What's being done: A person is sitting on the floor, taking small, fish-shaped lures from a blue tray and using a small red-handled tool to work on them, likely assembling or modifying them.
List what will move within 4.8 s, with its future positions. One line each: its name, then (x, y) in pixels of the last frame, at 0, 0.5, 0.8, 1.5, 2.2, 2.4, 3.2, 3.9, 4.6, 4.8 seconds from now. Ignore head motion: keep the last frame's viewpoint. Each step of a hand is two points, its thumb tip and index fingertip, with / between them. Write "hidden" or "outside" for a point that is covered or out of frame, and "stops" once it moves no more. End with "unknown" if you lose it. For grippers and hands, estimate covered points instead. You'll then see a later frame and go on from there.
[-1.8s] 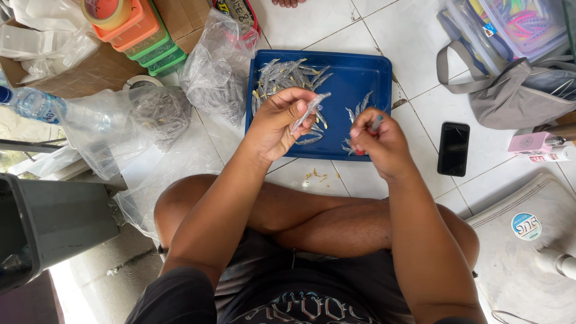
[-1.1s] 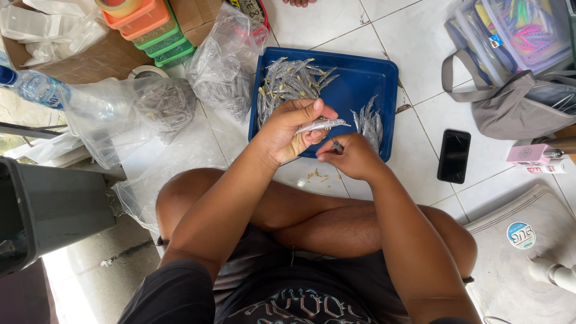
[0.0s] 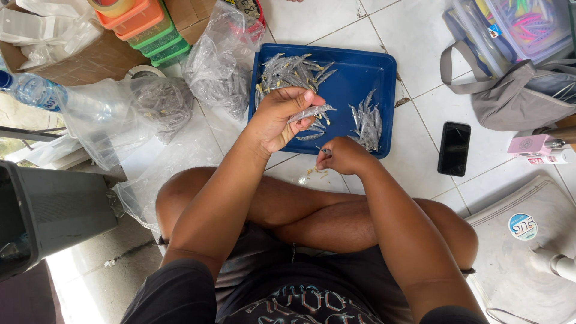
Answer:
small red-handled tool: (326, 152) (363, 121) (382, 111) (379, 124) (351, 124) (348, 118) (368, 120) (369, 121) (371, 119) (377, 107)
translucent silver fish lure: (311, 112) (331, 116) (348, 114) hidden hidden hidden hidden hidden hidden hidden
translucent silver fish lure: hidden hidden hidden hidden (332, 106) (331, 103) (335, 108) (341, 113) (326, 111) (327, 110)
left hand: (312, 93)/(321, 100) (330, 113)/(327, 112) (340, 117)/(336, 119) (302, 140)/(301, 139) (336, 105)/(333, 99) (334, 98)/(335, 91) (341, 109)/(341, 97) (346, 116)/(349, 103) (325, 101)/(334, 109) (325, 100)/(335, 108)
right hand: (319, 169)/(318, 166) (334, 124)/(334, 104) (360, 114)/(359, 107) (371, 133)/(379, 123) (325, 125)/(334, 118) (344, 122)/(339, 117) (357, 109)/(355, 112) (357, 110)/(356, 109) (360, 106)/(354, 111) (380, 102)/(364, 112)

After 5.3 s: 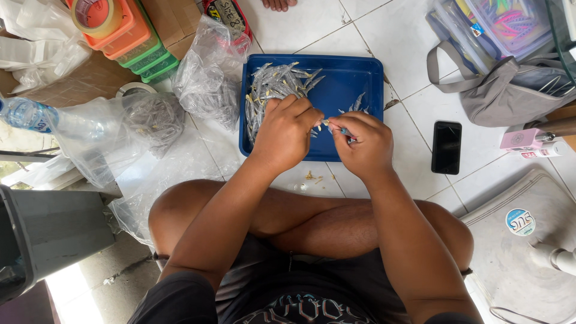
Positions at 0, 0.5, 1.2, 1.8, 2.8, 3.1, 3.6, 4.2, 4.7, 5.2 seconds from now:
small red-handled tool: (347, 134) (345, 144) (351, 134) (326, 140) (346, 125) (345, 129) (341, 129) (314, 148) (315, 166) (327, 129)
translucent silver fish lure: (322, 121) (316, 133) (329, 125) (307, 123) (294, 119) (294, 116) (291, 114) (288, 116) (284, 114) (284, 114)
left hand: (320, 117)/(319, 122) (319, 120)/(328, 127) (324, 124)/(333, 120) (297, 110)/(307, 114) (289, 111)/(293, 107) (287, 105)/(294, 104) (279, 95)/(294, 103) (273, 92)/(293, 104) stops
right hand: (335, 123)/(330, 122) (333, 136)/(329, 134) (340, 127)/(340, 126) (326, 134)/(320, 132) (322, 129)/(331, 131) (330, 125)/(334, 128) (325, 130)/(317, 126) (303, 148)/(312, 158) (318, 176)/(315, 178) (315, 136)/(311, 131)

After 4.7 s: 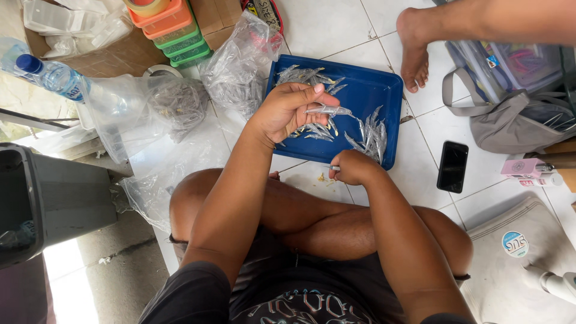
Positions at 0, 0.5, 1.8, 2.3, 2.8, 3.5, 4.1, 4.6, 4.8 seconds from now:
small red-handled tool: (334, 167) (355, 132) (403, 125) (387, 123) (368, 124) (376, 116) (387, 119) stops
translucent silver fish lure: hidden hidden hidden hidden hidden (339, 101) (358, 108) (363, 112) (365, 114)
left hand: (321, 85)/(335, 99) (323, 84)/(336, 99) (316, 102)/(317, 101) (313, 125)/(318, 123) (319, 135)/(315, 132) (336, 108)/(338, 99) (356, 126)/(360, 93) (366, 128)/(366, 100) (368, 128)/(369, 101)
right hand: (337, 177)/(332, 179) (343, 138)/(340, 132) (392, 128)/(392, 130) (377, 126)/(375, 125) (358, 125)/(356, 122) (370, 112)/(372, 103) (389, 117)/(385, 109) stops

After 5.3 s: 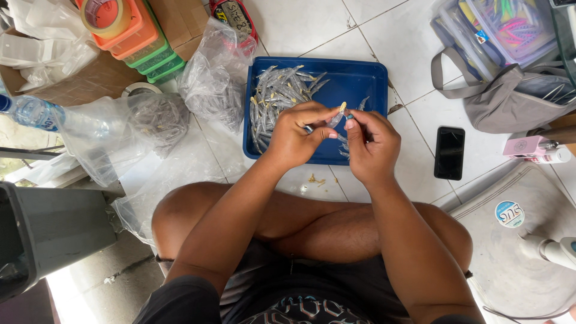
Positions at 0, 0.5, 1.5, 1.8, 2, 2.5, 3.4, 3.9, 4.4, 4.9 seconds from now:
small red-handled tool: (352, 121) (350, 121) (370, 124) (376, 124) (372, 136) (373, 124) (371, 136) (347, 140) (320, 158) (317, 167)
translucent silver fish lure: (334, 120) (323, 115) (332, 121) (317, 114) (336, 134) (342, 122) (312, 105) (307, 118) (309, 126) (309, 133)
left hand: (341, 131)/(340, 108) (309, 112)/(327, 108) (326, 123)/(331, 114) (319, 110)/(328, 110) (337, 133)/(346, 130) (343, 133)/(345, 120) (306, 110)/(314, 95) (287, 95)/(320, 104) (290, 106)/(324, 113) (292, 113)/(325, 123)
right hand: (354, 119)/(349, 113) (354, 116)/(344, 113) (336, 118)/(341, 144) (350, 117)/(353, 114) (343, 129)/(342, 126) (357, 110)/(356, 118) (363, 123)/(369, 137) (327, 141)/(317, 139) (305, 172)/(317, 171) (317, 177)/(315, 181)

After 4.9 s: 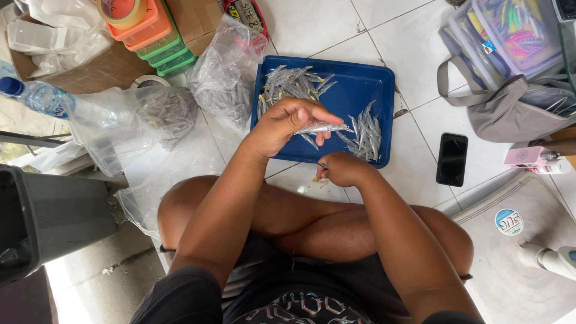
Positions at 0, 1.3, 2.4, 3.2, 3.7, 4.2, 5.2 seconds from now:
small red-handled tool: (323, 166) (378, 127) (356, 124) (357, 123) (368, 113) (371, 136) (375, 127)
translucent silver fish lure: hidden hidden (333, 115) (338, 119) (342, 134) (336, 126) (345, 130)
left hand: (307, 108)/(338, 119) (312, 149)/(306, 148) (337, 123)/(334, 111) (343, 127)/(338, 111) (336, 133)/(341, 132) (325, 121)/(333, 123) (346, 129)/(354, 133)
right hand: (323, 175)/(320, 179) (365, 133)/(373, 128) (349, 118)/(346, 110) (354, 116)/(348, 112) (370, 110)/(360, 107) (348, 128)/(346, 121) (354, 120)/(356, 122)

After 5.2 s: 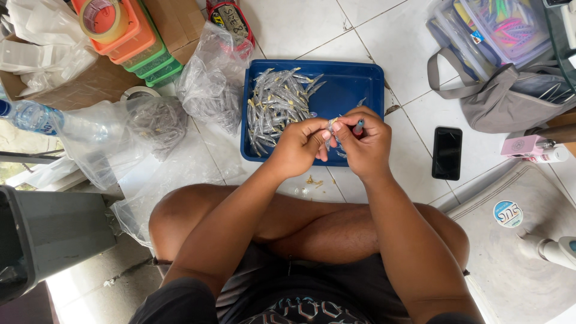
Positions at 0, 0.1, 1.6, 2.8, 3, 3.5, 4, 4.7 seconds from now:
small red-handled tool: (358, 127) (359, 125) (353, 126) (324, 158) (327, 150) (361, 116) (363, 125) (336, 127)
translucent silver fish lure: (329, 131) (332, 128) (313, 112) (298, 109) (299, 110) (325, 114) hidden hidden
left hand: (331, 131)/(339, 134) (329, 127)/(335, 129) (303, 114)/(307, 103) (303, 108)/(308, 99) (304, 109)/(310, 99) (305, 117)/(312, 105) (269, 138)/(268, 140) (306, 111)/(313, 103)
right hand: (337, 121)/(339, 123) (339, 120)/(341, 122) (333, 125)/(331, 125) (316, 165)/(311, 166) (320, 159)/(314, 156) (346, 117)/(343, 113) (360, 132)/(358, 126) (326, 125)/(328, 105)

